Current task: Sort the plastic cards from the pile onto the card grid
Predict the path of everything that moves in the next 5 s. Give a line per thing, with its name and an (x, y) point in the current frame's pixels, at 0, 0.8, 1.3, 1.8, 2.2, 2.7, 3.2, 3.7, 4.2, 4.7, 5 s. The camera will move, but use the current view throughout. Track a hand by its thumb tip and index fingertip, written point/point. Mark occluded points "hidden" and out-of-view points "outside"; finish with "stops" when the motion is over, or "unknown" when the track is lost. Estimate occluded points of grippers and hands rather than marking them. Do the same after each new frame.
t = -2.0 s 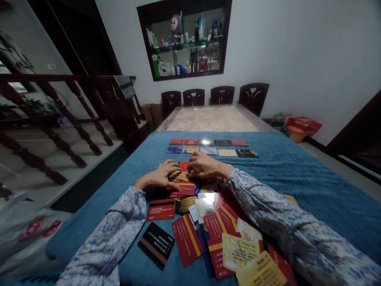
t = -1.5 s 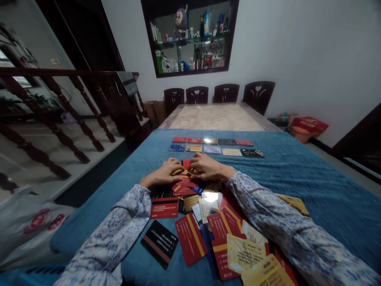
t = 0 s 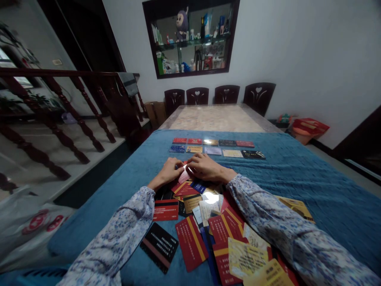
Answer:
red card with gold stripe: (184, 175) (183, 164) (182, 163) (183, 163) (185, 164) (185, 165) (184, 164) (185, 164) (188, 163) (200, 160) (211, 156)
left hand: (184, 168)/(184, 170) (181, 166)/(179, 168) (185, 168)/(183, 172) (174, 164)/(174, 160) (175, 164)/(177, 164) (174, 168)/(179, 162) (175, 169)/(179, 159) (177, 171)/(181, 158) (181, 169)/(184, 159) (191, 166)/(194, 158) (202, 162)/(205, 155)
right hand: (190, 171)/(186, 170) (184, 176)/(189, 167) (189, 169)/(190, 170) (192, 161)/(192, 164) (193, 161)/(190, 161) (194, 166)/(188, 159) (191, 167)/(189, 158) (194, 169)/(192, 158) (198, 168)/(195, 159) (209, 165)/(207, 159) (222, 162)/(220, 157)

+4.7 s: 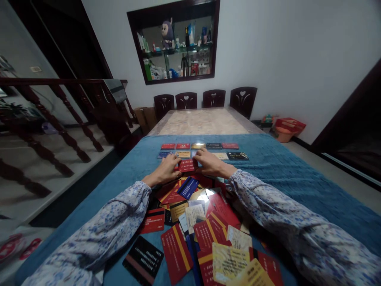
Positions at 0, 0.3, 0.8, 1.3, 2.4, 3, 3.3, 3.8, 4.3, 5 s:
red card with gold stripe: (188, 166) (199, 160) (218, 150) (228, 144) (231, 143) stops
left hand: (179, 173)/(182, 164) (190, 168)/(193, 160) (209, 156)/(211, 151) (219, 149)/(219, 145) (224, 147)/(223, 146) (223, 148)/(223, 147) (224, 148)/(224, 146) (217, 148)/(218, 144) (209, 155)/(213, 150) (200, 167)/(203, 163)
right hand: (197, 170)/(195, 164) (209, 166)/(206, 161) (228, 155)/(225, 154) (236, 147)/(233, 146) (237, 147)/(235, 146) (237, 149)/(233, 146) (237, 148)/(232, 146) (236, 148)/(231, 139) (234, 151)/(226, 143) (217, 163)/(210, 159)

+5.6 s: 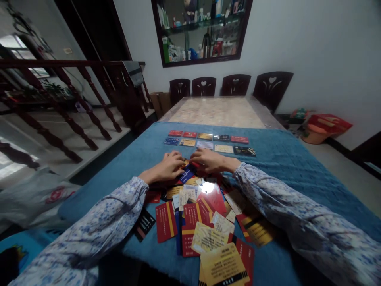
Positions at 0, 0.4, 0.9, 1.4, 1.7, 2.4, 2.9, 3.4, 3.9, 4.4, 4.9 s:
blue card with white text: (187, 175) (187, 175) (189, 171) (191, 171) (193, 168) (192, 161) (195, 160) (193, 162) (189, 161) stops
left hand: (183, 170)/(185, 171) (184, 182)/(182, 178) (185, 181)/(185, 174) (184, 175)/(187, 172) (184, 170)/(186, 174) (180, 164)/(187, 165) (180, 159)/(185, 155) (183, 162)/(188, 161) (176, 163)/(179, 165) (178, 163)/(185, 157) (177, 161)/(184, 154)
right hand: (198, 169)/(189, 165) (198, 172)/(186, 169) (197, 172)/(187, 168) (195, 173)/(190, 167) (195, 173)/(194, 170) (198, 161)/(196, 161) (194, 154)/(190, 154) (188, 158)/(185, 157) (199, 160)/(193, 160) (198, 163)/(191, 159) (197, 163)/(191, 155)

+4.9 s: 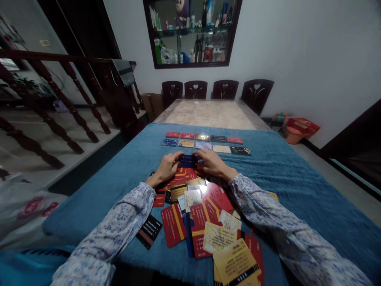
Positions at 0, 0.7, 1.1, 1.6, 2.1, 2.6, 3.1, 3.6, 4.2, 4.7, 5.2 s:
blue card with white text: (189, 160) (187, 159) (183, 155) (173, 146) (170, 142) stops
left hand: (177, 162)/(184, 155) (179, 166)/(183, 152) (173, 162)/(179, 151) (164, 151)/(171, 145) (163, 147)/(169, 142) (163, 147)/(169, 143) (163, 147)/(166, 146) (163, 147)/(167, 145) (162, 150)/(164, 146) (165, 165)/(167, 163) (168, 168)/(168, 167)
right hand: (198, 164)/(192, 156) (194, 167)/(193, 154) (189, 164)/(189, 152) (179, 153)/(180, 145) (176, 148)/(176, 141) (176, 147)/(175, 142) (176, 147)/(177, 143) (176, 147)/(177, 143) (178, 150)/(176, 147) (179, 162)/(177, 158) (179, 169)/(178, 166)

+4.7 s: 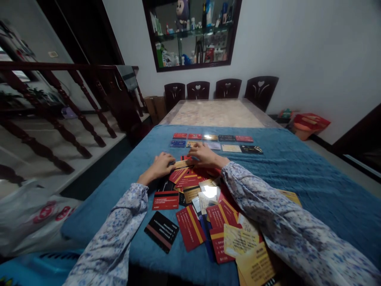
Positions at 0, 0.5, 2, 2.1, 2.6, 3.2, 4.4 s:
gold card with black stripe: (180, 164) (182, 165) (184, 159) (184, 159) (184, 157) (185, 157) (190, 144)
left hand: (174, 166)/(176, 164) (177, 169)/(178, 168) (173, 161)/(180, 159) (173, 161)/(180, 158) (173, 160)/(180, 154) (175, 160)/(178, 152) (180, 151)/(185, 143)
right hand: (189, 163)/(186, 158) (189, 170)/(187, 166) (193, 159)/(193, 161) (194, 159)/(192, 161) (191, 158)/(186, 152) (189, 159)/(187, 151) (198, 150)/(196, 144)

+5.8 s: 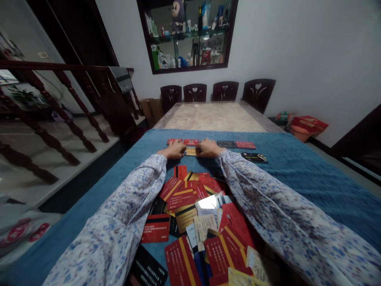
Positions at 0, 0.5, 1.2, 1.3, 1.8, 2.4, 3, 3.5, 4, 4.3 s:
red card with gold stripe: (170, 189) (170, 189) (170, 189) (170, 189) (170, 189) (170, 189) (171, 186) (172, 183) (173, 178) (174, 174)
left hand: (181, 156)/(183, 155) (181, 155)/(185, 153) (177, 156)/(183, 151) (175, 158)/(180, 154) (164, 171)/(170, 166) (170, 191)/(171, 185) (168, 186)/(170, 184) (170, 185)/(170, 183) (165, 179)/(170, 180) (163, 174)/(168, 175)
right hand: (198, 155)/(198, 152) (197, 155)/(197, 152) (194, 154)/(193, 149) (194, 156)/(191, 150) (192, 166)/(187, 161) (176, 187)/(172, 181) (180, 185)/(182, 182) (181, 183)/(181, 181) (180, 177)/(183, 177) (185, 170)/(183, 171)

